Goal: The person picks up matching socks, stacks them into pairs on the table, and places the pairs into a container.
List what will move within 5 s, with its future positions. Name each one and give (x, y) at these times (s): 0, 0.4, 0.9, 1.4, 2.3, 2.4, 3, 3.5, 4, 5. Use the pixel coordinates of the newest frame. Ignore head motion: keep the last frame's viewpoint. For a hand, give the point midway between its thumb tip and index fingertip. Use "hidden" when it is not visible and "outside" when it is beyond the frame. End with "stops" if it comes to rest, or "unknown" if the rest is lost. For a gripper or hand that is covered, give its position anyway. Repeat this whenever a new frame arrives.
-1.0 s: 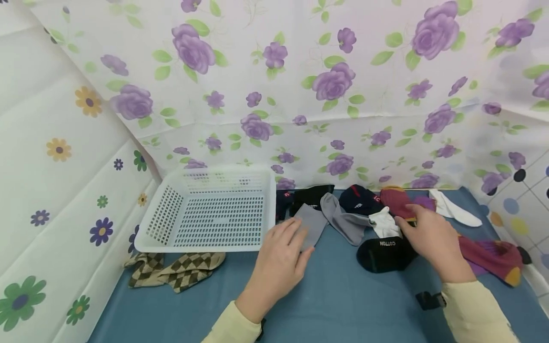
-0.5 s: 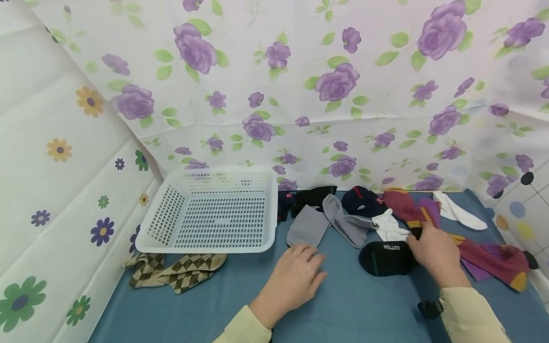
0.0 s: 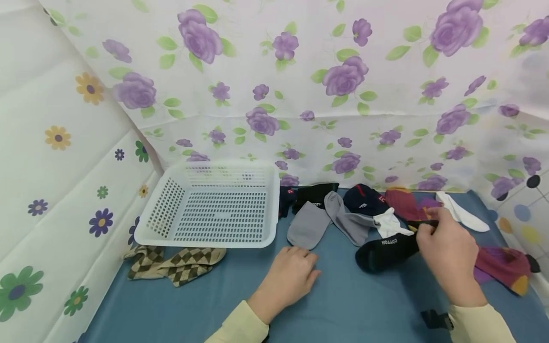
black COTTON sock with green stripe: (395, 249) (393, 243) (342, 263) (334, 258) (337, 262) (336, 265) (331, 273) stops
left hand: (314, 263) (325, 249) (339, 241) (333, 250) (292, 256) (291, 259) (284, 261) (297, 267) (292, 275) (292, 275)
right hand: (422, 218) (388, 215) (334, 254) (337, 252) (367, 246) (365, 250) (360, 263) (352, 264) (352, 280) (332, 225)

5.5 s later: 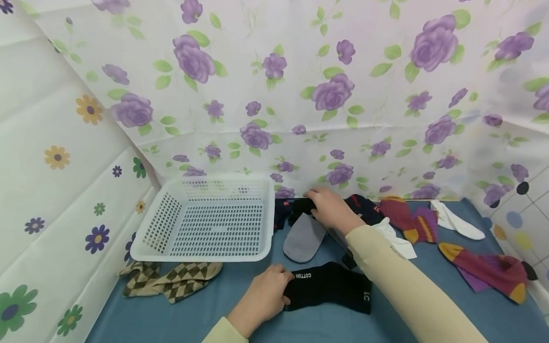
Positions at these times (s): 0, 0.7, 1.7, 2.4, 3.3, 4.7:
black COTTON sock with green stripe: (327, 285) (324, 282) (325, 286) (330, 296) stops
black COTTON sock with green stripe: (303, 207) (301, 209) (304, 184) (328, 242) (318, 241) (322, 249)
left hand: (288, 289) (286, 289) (294, 277) (313, 252) (306, 246) (307, 248)
right hand: (304, 204) (307, 209) (308, 186) (323, 234) (323, 237) (344, 224)

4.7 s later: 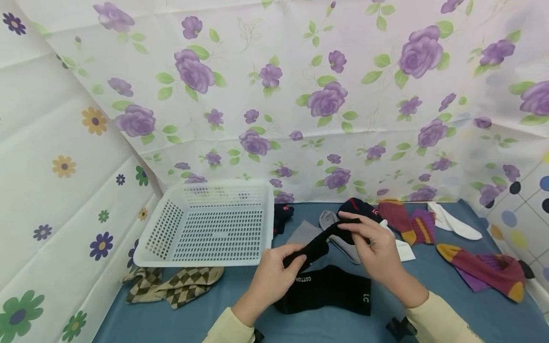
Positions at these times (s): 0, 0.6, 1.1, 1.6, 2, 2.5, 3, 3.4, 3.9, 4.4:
black COTTON sock with green stripe: (317, 247) (322, 253) (320, 248) (316, 239) (316, 237) (322, 260) (325, 284) (325, 284) (326, 280) (322, 288)
left hand: (305, 250) (307, 264) (292, 253) (279, 238) (273, 238) (274, 249) (286, 289) (287, 275) (284, 279) (280, 288)
right hand: (340, 225) (344, 231) (352, 229) (351, 226) (351, 228) (357, 244) (348, 272) (346, 267) (347, 265) (344, 279)

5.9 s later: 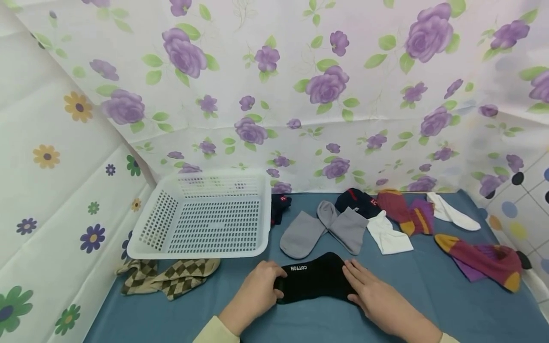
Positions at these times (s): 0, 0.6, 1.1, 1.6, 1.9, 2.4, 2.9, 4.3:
black COTTON sock with green stripe: (319, 284) (319, 284) (321, 283) (323, 282) (315, 270) (276, 232) (236, 207) (213, 219)
black COTTON sock with green stripe: (317, 277) (320, 276) (321, 277) (324, 276) (315, 263) (275, 226) (235, 201) (213, 216)
left hand: (282, 284) (277, 268) (279, 275) (284, 273) (277, 259) (240, 221) (200, 196) (184, 210)
right hand: (338, 280) (343, 272) (349, 271) (354, 275) (351, 261) (320, 225) (272, 198) (244, 208)

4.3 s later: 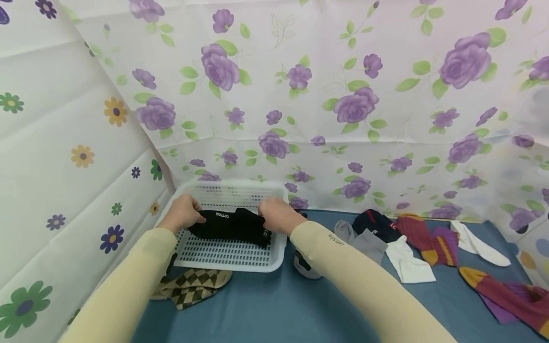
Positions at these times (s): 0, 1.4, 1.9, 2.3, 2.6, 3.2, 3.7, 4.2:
navy sock with red stripe: (376, 224) (376, 224) (376, 224) (376, 224) (376, 224) (364, 221) (373, 215) (358, 221)
left hand: (200, 217) (235, 201) (302, 248) (315, 283) (313, 283) (318, 283) (318, 288) (317, 278)
right hand: (259, 219) (268, 206) (311, 237) (327, 251) (347, 226) (355, 221) (362, 206) (356, 207)

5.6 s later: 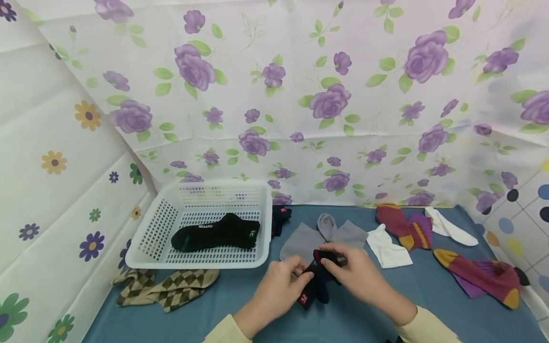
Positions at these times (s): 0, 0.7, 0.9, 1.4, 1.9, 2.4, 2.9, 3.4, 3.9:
navy sock with red stripe: (317, 279) (321, 270) (324, 271) (319, 279) (323, 270) (316, 278) (316, 286) (314, 297) (310, 297)
left hand: (308, 270) (313, 258) (315, 263) (302, 273) (284, 287) (275, 278) (275, 292) (275, 304) (278, 300)
right hand: (315, 251) (312, 265) (319, 257) (323, 255) (351, 247) (345, 264) (350, 287) (340, 312) (334, 307)

